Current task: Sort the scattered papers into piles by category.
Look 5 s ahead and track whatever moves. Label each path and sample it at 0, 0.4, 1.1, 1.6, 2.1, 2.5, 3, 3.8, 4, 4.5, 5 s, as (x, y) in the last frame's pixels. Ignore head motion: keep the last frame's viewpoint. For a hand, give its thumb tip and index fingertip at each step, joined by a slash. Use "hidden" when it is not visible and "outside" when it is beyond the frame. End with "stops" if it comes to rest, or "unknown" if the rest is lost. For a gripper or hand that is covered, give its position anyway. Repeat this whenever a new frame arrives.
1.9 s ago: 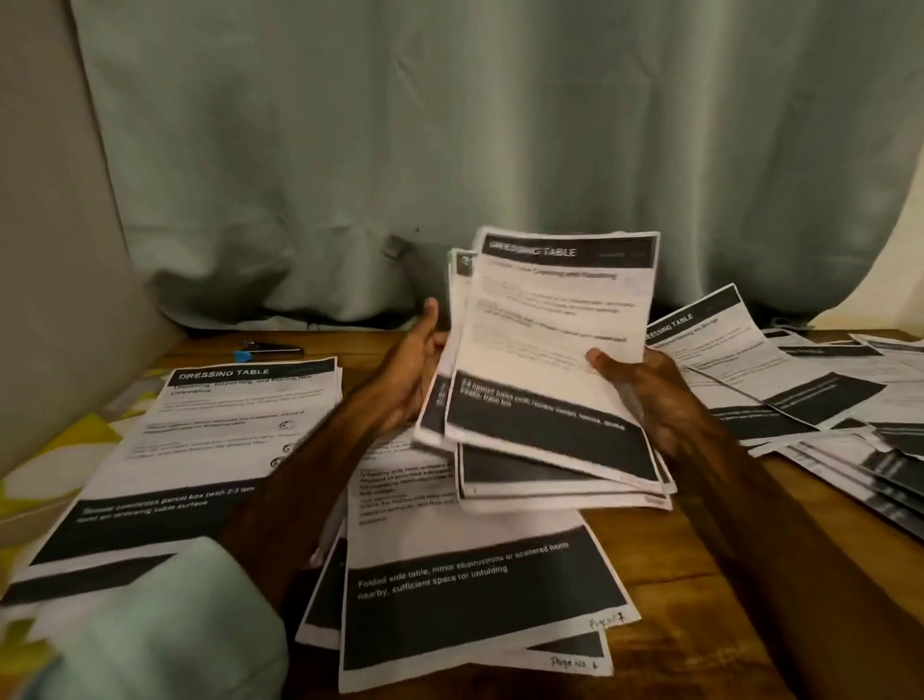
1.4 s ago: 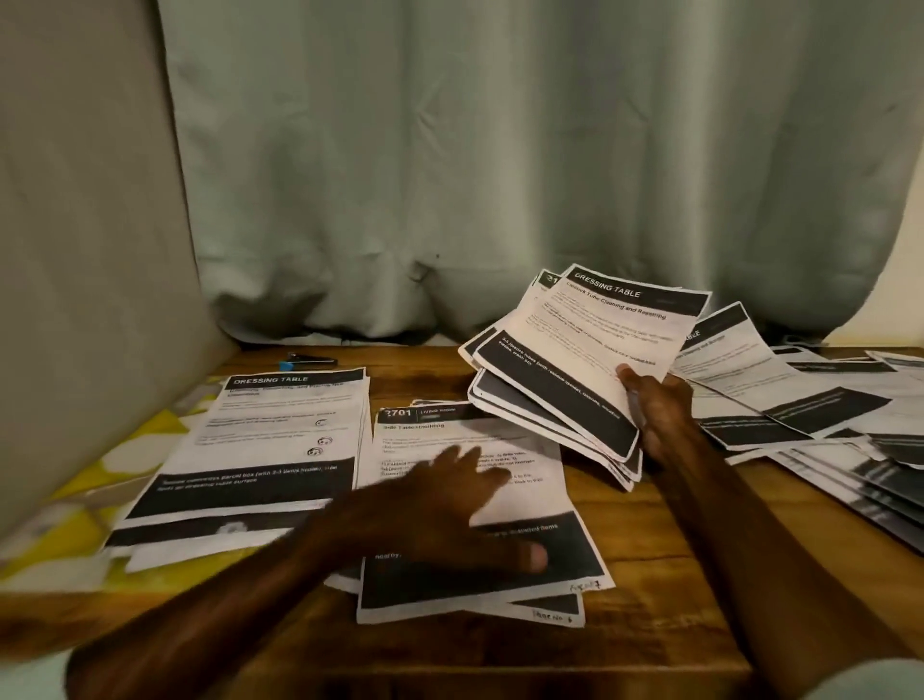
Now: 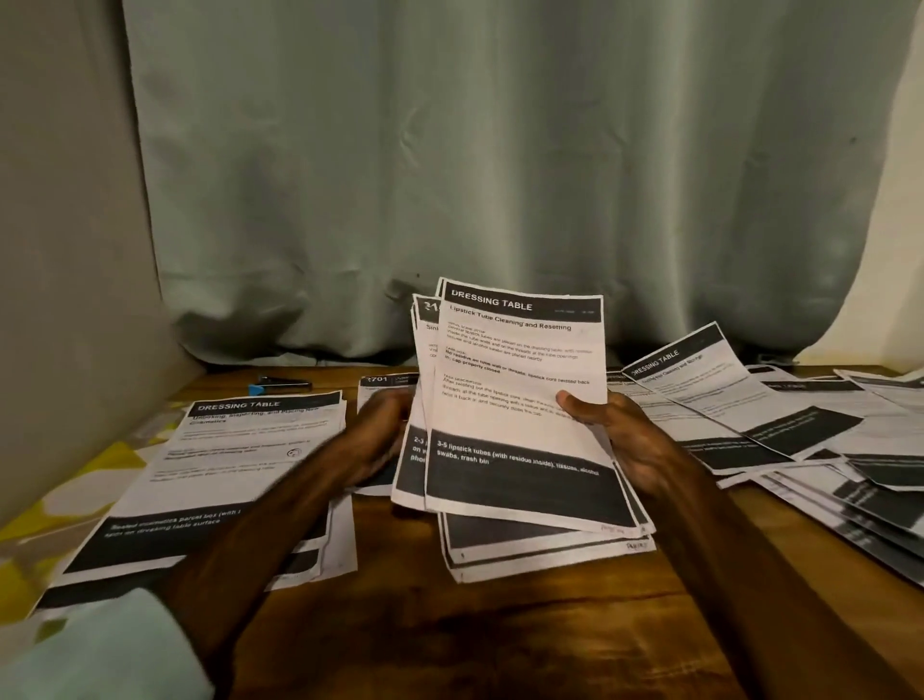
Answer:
lipstick tube cleaning sheet: (523, 404) (498, 428) (513, 415) (548, 426) (498, 509) (468, 553) (470, 586) stops
sink unclogging sheet: (430, 375) (407, 402) (411, 417) (343, 319) (396, 356) (425, 381) (468, 424) (492, 406) (493, 405) (489, 400) (589, 379)
cleaning spray bottle sheet: hidden hidden hidden hidden hidden hidden hidden (386, 395) (387, 397) (391, 411) (361, 339)
living room photo wall sheet: hidden hidden (412, 310) (225, 284) (296, 297) (339, 303) (417, 296) (425, 261) (423, 260) (426, 263) (268, 252)
left hand: (428, 388)/(446, 404) (427, 380)/(448, 388) (405, 377)/(418, 381) (263, 334)/(278, 328) (317, 352)/(333, 350) (347, 362)/(362, 359) (402, 368)/(414, 376) (415, 360)/(426, 360) (412, 360)/(425, 360) (402, 355)/(414, 360) (278, 320)/(296, 322)
right hand: (559, 402)/(549, 391) (533, 403)/(532, 398) (568, 398)/(562, 395) (561, 435)/(573, 436) (537, 448)/(536, 448) (524, 459)/(540, 478) (547, 380)/(533, 396) (562, 386)/(558, 378) (563, 386)/(558, 379) (566, 383)/(560, 380) (638, 402)/(631, 391)

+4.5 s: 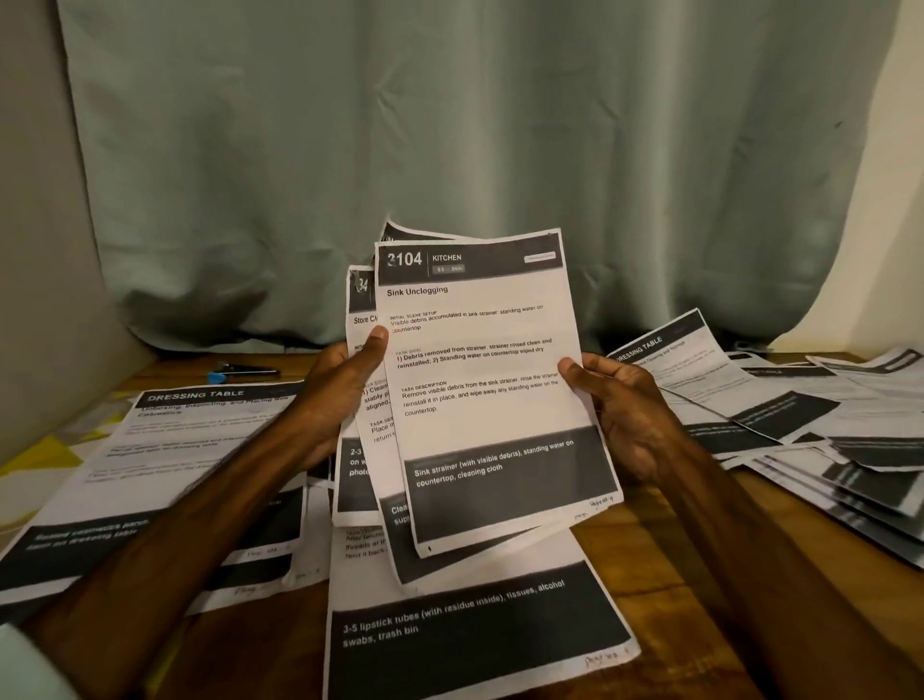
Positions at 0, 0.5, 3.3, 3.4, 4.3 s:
lipstick tube cleaning sheet: (462, 585) (462, 585) (462, 585) (462, 585) (461, 546)
sink unclogging sheet: (484, 382) (580, 365) (450, 471) stops
cleaning spray bottle sheet: (372, 397) (338, 319) (392, 382) (387, 380) (396, 381)
living room photo wall sheet: (411, 234) (229, 217) (303, 283) (304, 286) (314, 288)
left hand: (385, 335)/(398, 341) (242, 295)/(264, 299) (298, 343)/(317, 346) (303, 345)/(320, 348) (315, 349)/(328, 354)
right hand: (562, 366)/(554, 363) (631, 387)/(623, 376) unknown

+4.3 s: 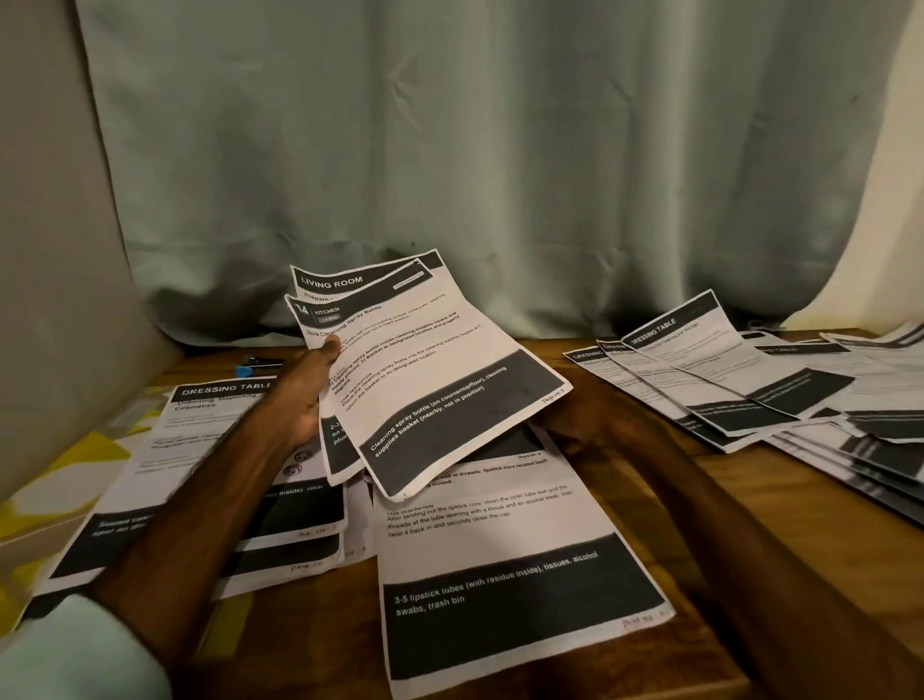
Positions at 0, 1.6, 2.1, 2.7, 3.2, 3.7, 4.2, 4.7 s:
lipstick tube cleaning sheet: (498, 522) (633, 525) (728, 459) (576, 558) stops
cleaning spray bottle sheet: (422, 369) (430, 379) (413, 349) (486, 417) (470, 400) (514, 386) (539, 344) (551, 337)
living room photo wall sheet: (339, 281) (345, 280) (315, 279) (422, 264) (400, 253) (391, 360) (395, 349) (400, 349)
left hand: (342, 341)/(355, 345) (348, 342)/(364, 346) (331, 332)/(352, 334) (409, 338)/(416, 350) (402, 329)/(405, 340) (392, 335)/(402, 347) (368, 318)/(374, 328) (367, 318)/(375, 330)
right hand: (531, 416)/(535, 405) (656, 434)/(661, 439) (784, 420)/(772, 417) (612, 422)/(605, 429) (530, 356)/(533, 353) (563, 357)/(556, 354) (591, 328)/(588, 325) (604, 328)/(603, 323)

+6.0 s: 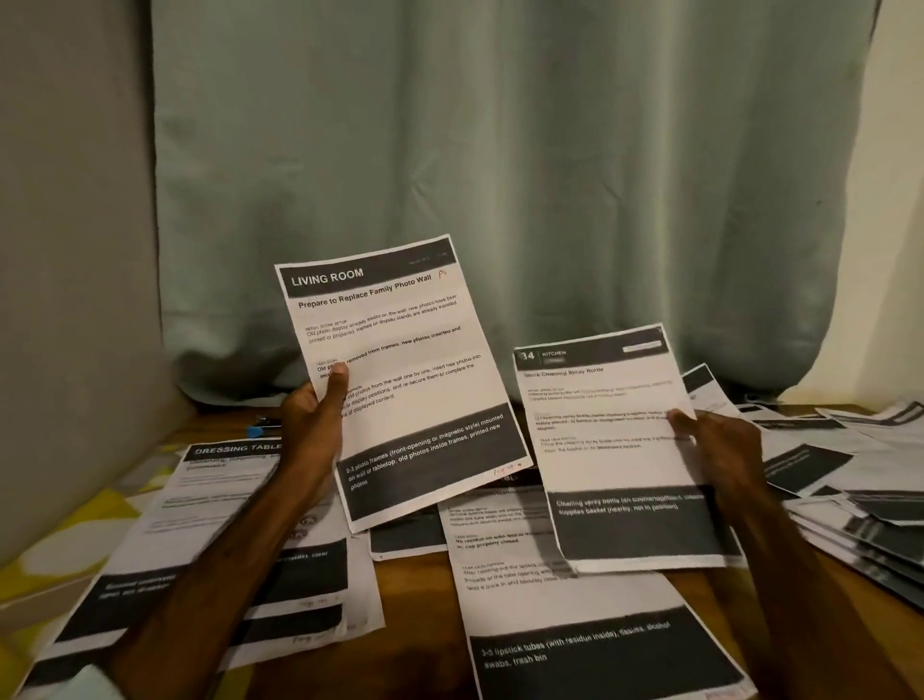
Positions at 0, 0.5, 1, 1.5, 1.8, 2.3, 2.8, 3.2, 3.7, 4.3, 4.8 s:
cleaning spray bottle sheet: (618, 445) (606, 525) (595, 601) (579, 593) stops
living room photo wall sheet: (401, 378) (408, 379) (400, 388) (451, 437) (397, 404) (308, 505) (247, 521) stops
left hand: (340, 368)/(348, 372) (347, 367)/(354, 371) (345, 387)/(352, 389) (382, 402)/(388, 411) (234, 380)/(253, 374) (290, 430)/(294, 438) (366, 449)/(365, 457) (501, 474)/(502, 478) (632, 494)/(625, 483) (635, 477)/(630, 469) (635, 476)/(629, 469)
right hand: (674, 412)/(676, 419) (648, 464)/(651, 476) (614, 522)/(640, 511) (482, 446)/(482, 438) (422, 405)/(422, 397) (316, 484)/(340, 463) (479, 449)/(487, 457) (637, 475)/(671, 446) (662, 463)/(694, 438) (671, 447)/(680, 436) (671, 467)/(702, 456)

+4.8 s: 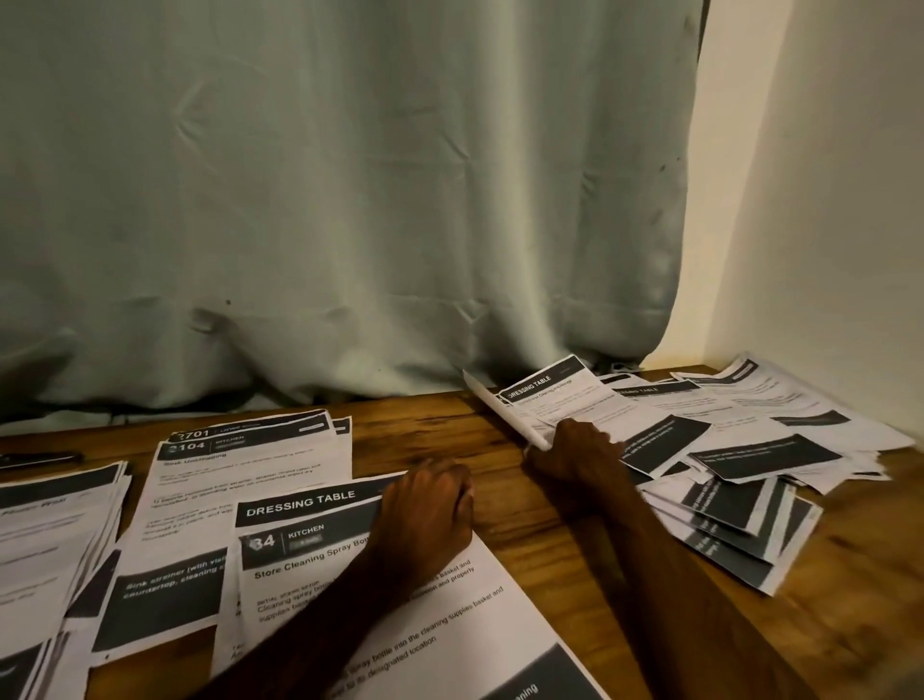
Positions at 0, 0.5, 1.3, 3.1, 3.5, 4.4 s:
curling iron cleaning sheet: (603, 414) (585, 437) (494, 435) (475, 459) (471, 443) (474, 436)
bottle label replacement sheet: hidden hidden (401, 429) (421, 388) (417, 383) (354, 402)
eyebrow pencil sharpening sheet: hidden hidden (375, 393) (317, 381) stops
left hand: (477, 477)/(476, 467) (462, 464)/(464, 476) (402, 440)/(407, 423) (357, 417)/(359, 414) (360, 415)/(365, 410) (367, 415)/(369, 412)
right hand: (526, 454)/(560, 437) (500, 447)/(512, 427) (492, 412)/(528, 381) unknown

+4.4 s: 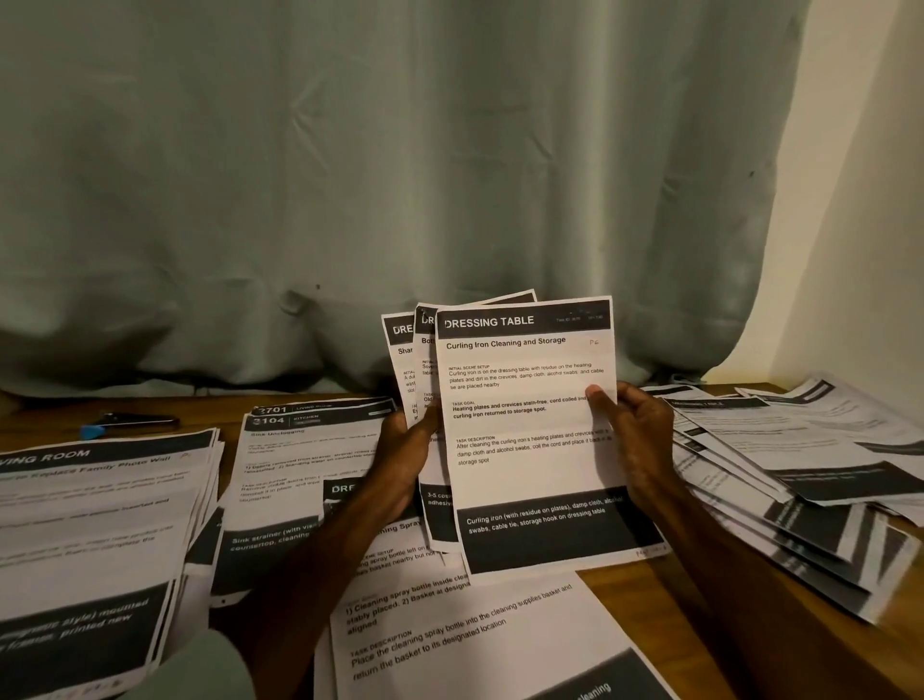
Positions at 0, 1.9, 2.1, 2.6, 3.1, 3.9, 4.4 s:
curling iron cleaning sheet: (541, 433) (124, 519) (98, 584) (84, 571) (50, 567) stops
bottle label replacement sheet: (430, 390) hidden hidden hidden (506, 424) (555, 422) (614, 416)
eyebrow pencil sharpening sheet: (403, 368) hidden hidden hidden (404, 372) (444, 398) (483, 395)
right hand: (591, 391)/(593, 383) (224, 450)/(203, 438) (178, 472)/(197, 438) (176, 459)/(226, 429) (530, 387)/(551, 360) (602, 398)/(599, 399) (644, 405)/(641, 397)

